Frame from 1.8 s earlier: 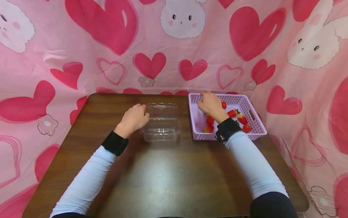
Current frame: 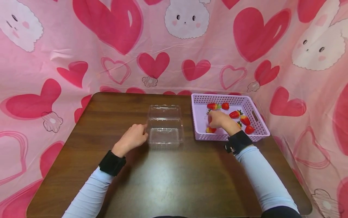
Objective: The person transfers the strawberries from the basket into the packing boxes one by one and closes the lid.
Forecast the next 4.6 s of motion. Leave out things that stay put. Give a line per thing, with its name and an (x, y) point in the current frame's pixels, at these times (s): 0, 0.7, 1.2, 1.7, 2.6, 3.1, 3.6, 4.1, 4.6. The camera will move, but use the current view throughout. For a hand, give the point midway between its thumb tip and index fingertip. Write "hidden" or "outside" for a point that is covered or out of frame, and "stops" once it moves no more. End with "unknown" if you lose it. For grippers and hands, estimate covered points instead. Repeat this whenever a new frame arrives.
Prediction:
red strawberry with yellow top: (211, 130) (211, 130) (209, 129) (208, 128) (208, 128) (207, 125) (207, 122) (207, 120) (205, 119)

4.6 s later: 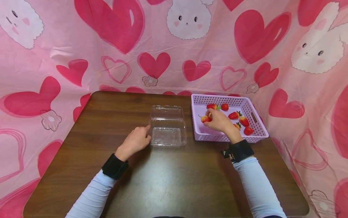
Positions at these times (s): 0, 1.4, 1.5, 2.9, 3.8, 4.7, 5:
red strawberry with yellow top: (206, 119) (191, 121) (190, 121) (174, 128) (169, 132) (167, 133) (165, 133)
right hand: (206, 121) (191, 122) (190, 123) (172, 130) (167, 134) (167, 134) (164, 134)

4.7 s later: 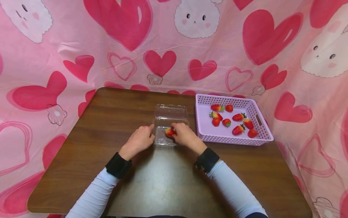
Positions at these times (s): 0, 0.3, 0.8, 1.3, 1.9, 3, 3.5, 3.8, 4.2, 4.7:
red strawberry with yellow top: (171, 133) (168, 132) (164, 131) stops
right hand: (171, 134) (168, 133) (164, 132) (161, 132) (162, 131) (181, 117) (199, 113) (207, 112) (213, 115) (215, 119)

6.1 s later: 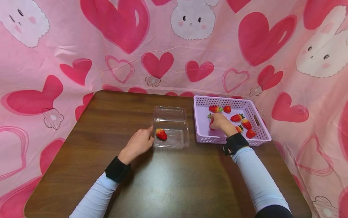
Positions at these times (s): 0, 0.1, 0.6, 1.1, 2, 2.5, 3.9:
small round red strawberry: (213, 125) (212, 125) (211, 126) (209, 125) (207, 123) (206, 121) (187, 124)
right hand: (212, 125) (212, 125) (211, 125) (209, 125) (207, 122) (205, 120) (184, 125)

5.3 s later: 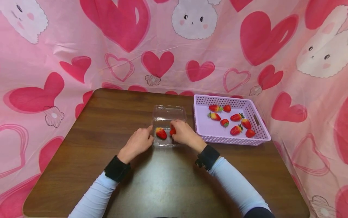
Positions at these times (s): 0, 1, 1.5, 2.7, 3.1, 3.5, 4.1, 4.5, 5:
right hand: (170, 133) (168, 134) (169, 135) (167, 135) (167, 134) (169, 129) (179, 119) (191, 118) (207, 118)

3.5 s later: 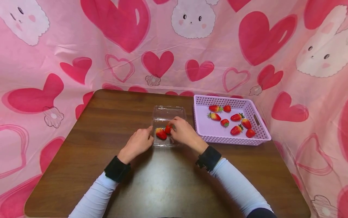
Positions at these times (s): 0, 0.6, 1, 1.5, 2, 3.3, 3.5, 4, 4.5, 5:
long red strawberry with green leaves: (237, 130) (237, 130) (237, 130) (237, 130) hidden (234, 130) (232, 130) (228, 130) stops
right hand: (169, 129) (179, 119) (191, 118) (207, 118) (219, 123) (236, 128) (235, 129) (233, 129) (231, 130) (230, 130)

